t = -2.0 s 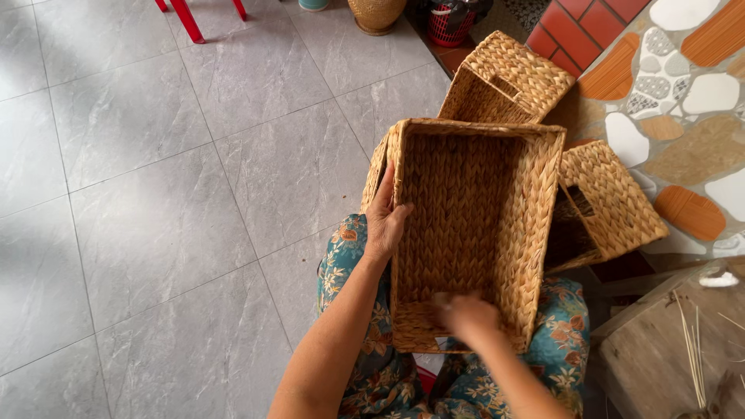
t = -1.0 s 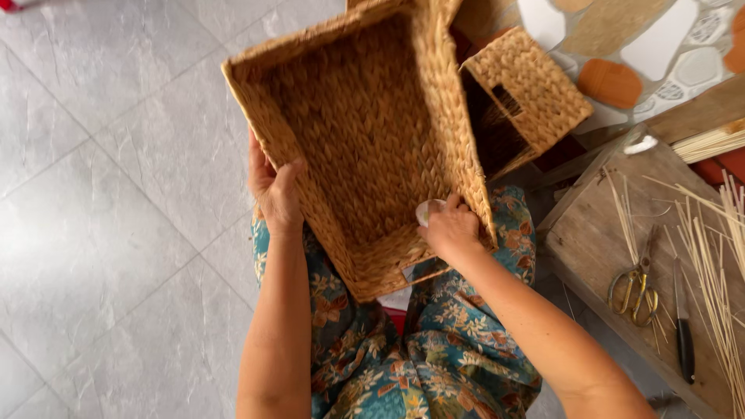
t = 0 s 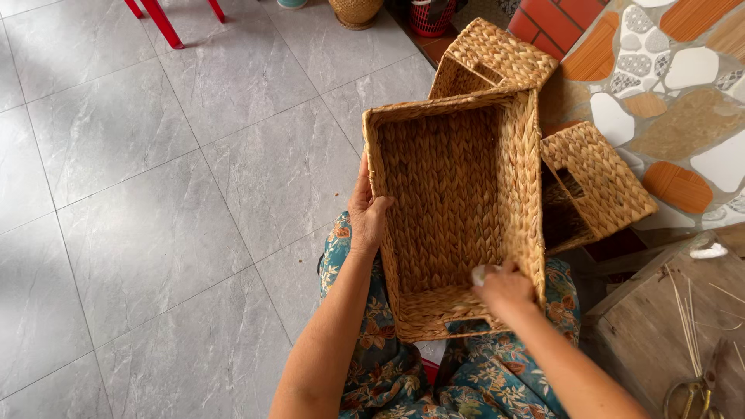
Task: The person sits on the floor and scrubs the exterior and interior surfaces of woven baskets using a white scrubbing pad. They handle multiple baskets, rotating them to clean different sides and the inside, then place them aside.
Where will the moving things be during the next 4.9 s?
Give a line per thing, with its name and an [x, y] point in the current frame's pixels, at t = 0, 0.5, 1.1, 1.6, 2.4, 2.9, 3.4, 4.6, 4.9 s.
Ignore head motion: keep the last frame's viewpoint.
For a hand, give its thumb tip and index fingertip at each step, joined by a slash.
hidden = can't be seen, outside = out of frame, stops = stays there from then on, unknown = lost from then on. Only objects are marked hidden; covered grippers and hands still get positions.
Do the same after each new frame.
large rectangular woven basket: [454, 212] [458, 218] [461, 221] [467, 223] [470, 215] [474, 206] [469, 184] [468, 219] [464, 217]
white oval scrubbing brush: [482, 275] [449, 293] [476, 288] [433, 309] [478, 282] [478, 272] [444, 266] [374, 256] [463, 257]
left hand: [387, 204]/[367, 154] [388, 206]/[370, 157] [392, 206]/[372, 158] [392, 204]/[371, 155] [396, 200]/[378, 153] [413, 288]/[392, 240] [381, 243]/[394, 197] [358, 176]/[333, 136] [353, 177]/[331, 142]
right hand: [467, 293]/[484, 285] [448, 297]/[463, 298] [469, 304]/[481, 298] [435, 322]/[439, 302] [472, 285]/[490, 278] [468, 281]/[483, 267] [444, 265]/[450, 253] [378, 261]/[393, 243] [453, 260]/[461, 245]

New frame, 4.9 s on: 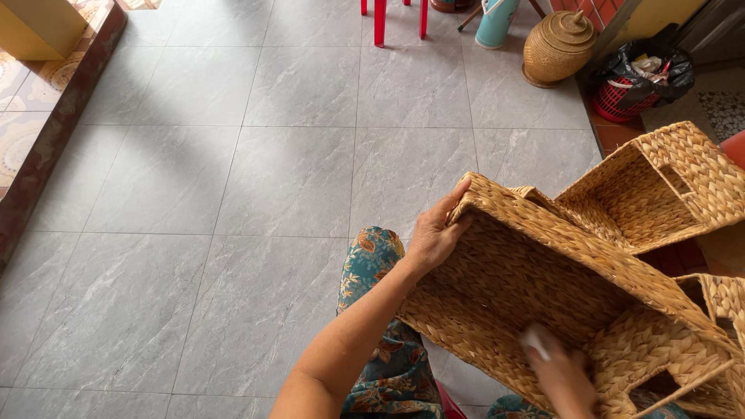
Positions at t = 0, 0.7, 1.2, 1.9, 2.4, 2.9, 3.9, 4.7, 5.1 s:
large rectangular woven basket: [570, 308] [562, 292] [563, 297] [563, 297] [555, 294] [552, 295] [534, 307] stops
white oval scrubbing brush: [537, 343] [525, 331] [436, 297] [429, 304] [530, 338] [523, 337] [485, 340] [451, 323] [557, 388]
left hand: [474, 217]/[469, 178] [434, 247]/[450, 205] [443, 256]/[450, 212] [441, 255]/[448, 215] [441, 254]/[450, 215] [438, 255]/[445, 217] [441, 259]/[445, 229] stops
right hand: [524, 340]/[539, 330] [516, 330]/[525, 340] [450, 309]/[456, 307] [433, 316]/[446, 297] [518, 343]/[529, 344] [510, 331]/[527, 328] [476, 347]/[499, 344] [434, 339]/[463, 322] [528, 392]/[558, 378]

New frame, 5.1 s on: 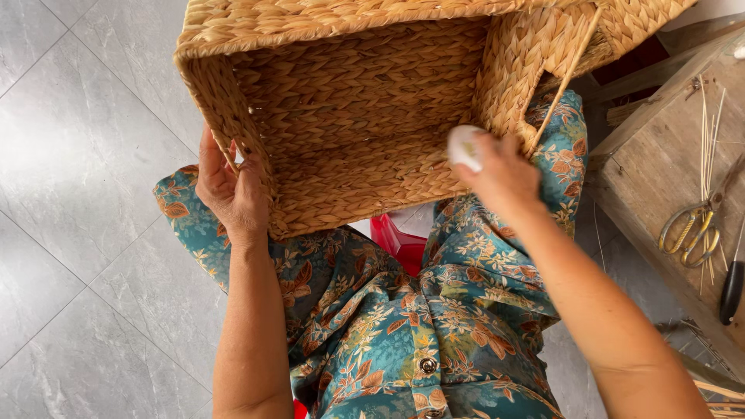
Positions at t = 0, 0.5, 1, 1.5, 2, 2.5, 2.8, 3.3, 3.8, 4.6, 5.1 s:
large rectangular woven basket: [378, 102] [380, 100] [379, 105] [382, 99] [370, 98] [374, 94] [371, 98] [374, 93] [376, 77] [380, 87] [375, 91]
white oval scrubbing brush: [467, 149] [345, 182] [357, 87] [459, 41] [330, 56] [343, 43] [292, 77] [354, 92] [410, 89] [433, 89] [437, 85]
left hand: [249, 154]/[218, 112] [247, 153]/[213, 113] [245, 154]/[208, 97] [241, 153]/[204, 88] [238, 157]/[197, 88] [242, 157]/[202, 91] [236, 152]/[194, 89] [236, 151]/[195, 86] [240, 157]/[195, 97] [254, 159]/[211, 92] [258, 156]/[212, 89]
right hand: [446, 175]/[462, 138] [346, 211]/[349, 171] [351, 119]/[376, 68] [419, 74]/[459, 22] [332, 87]/[351, 29] [324, 68]/[365, 23] [304, 115]/[314, 59] [349, 114]/[372, 81] [384, 120]/[422, 72] [412, 117]/[455, 82] [409, 100]/[460, 68]

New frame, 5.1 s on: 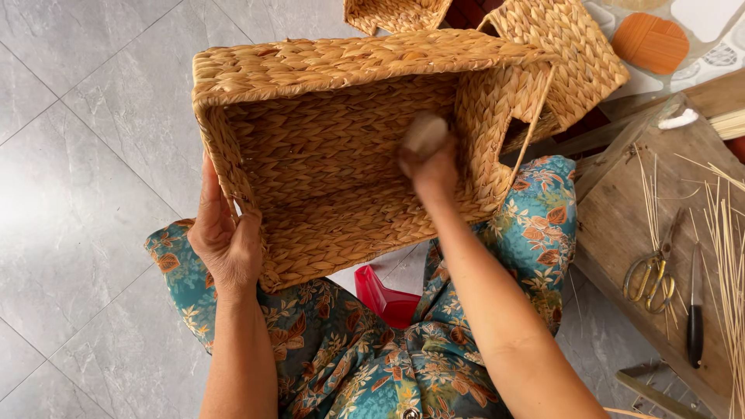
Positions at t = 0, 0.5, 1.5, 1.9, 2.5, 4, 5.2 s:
large rectangular woven basket: [367, 151] [374, 168] [563, 76] outside outside outside outside
white oval scrubbing brush: [423, 139] [428, 140] [600, 83] outside outside outside outside
smaller woven basket with notched rim: [565, 61] [565, 61] [565, 61] [565, 61] [565, 61] [565, 61] [548, 88]
left hand: [251, 211]/[210, 151] [245, 211]/[202, 153] [226, 134]/[221, 125] outside outside outside [558, 125]/[560, 112]
right hand: [397, 152]/[444, 124] [415, 150]/[451, 123] [642, 87]/[609, 56] outside outside outside outside

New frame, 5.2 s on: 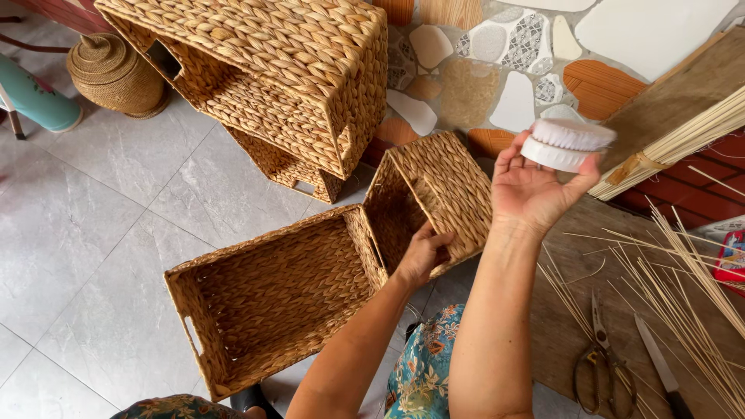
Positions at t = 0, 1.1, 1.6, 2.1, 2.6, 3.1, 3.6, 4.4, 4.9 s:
white oval scrubbing brush: [566, 143] hidden [544, 268] [568, 319] [538, 351] [484, 340] outside [407, 369] outside
smaller woven basket with notched rim: [431, 204] outside outside outside outside outside outside outside outside
left hand: [449, 232]/[450, 218] [379, 365]/[394, 348] outside outside outside/[334, 418] [181, 385]/[202, 345] [168, 390]/[201, 356] [160, 399]/[190, 359] [166, 391]/[190, 350]
right hand: [598, 156]/[552, 129] outside [551, 307]/[531, 244] [576, 371]/[561, 298] [533, 385]/[509, 331] [475, 362]/[496, 313] outside [385, 375]/[413, 357] outside

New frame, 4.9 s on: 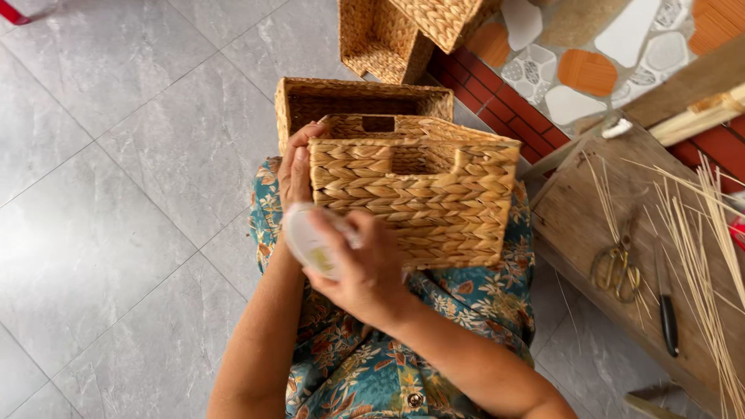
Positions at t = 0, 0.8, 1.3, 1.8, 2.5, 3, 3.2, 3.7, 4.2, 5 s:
white oval scrubbing brush: [314, 241] [339, 257] [416, 237] [507, 231] [520, 210] [441, 197] [525, 194] [477, 187] [316, 219] [311, 217]
smaller woven basket with notched rim: [413, 196] [426, 197] [421, 196] [417, 197] [415, 200] [412, 201] [415, 203] [411, 202] [422, 205] [420, 214]
left hand: [301, 148]/[320, 131] [311, 152]/[328, 135] [312, 152]/[328, 135] [309, 155]/[325, 139] [307, 156]/[323, 140] [304, 155]/[322, 139] [309, 155]/[326, 139] [306, 154]/[323, 137] [306, 157]/[324, 141] [311, 162]/[326, 145]
right hand: [326, 263]/[335, 214] [344, 281]/[345, 233] [400, 263]/[429, 216] [473, 246]/[525, 204] [486, 226]/[539, 188] [422, 222]/[468, 176] [487, 210]/[550, 171] [450, 209]/[504, 164] [317, 242]/[337, 187] [318, 241]/[327, 178]

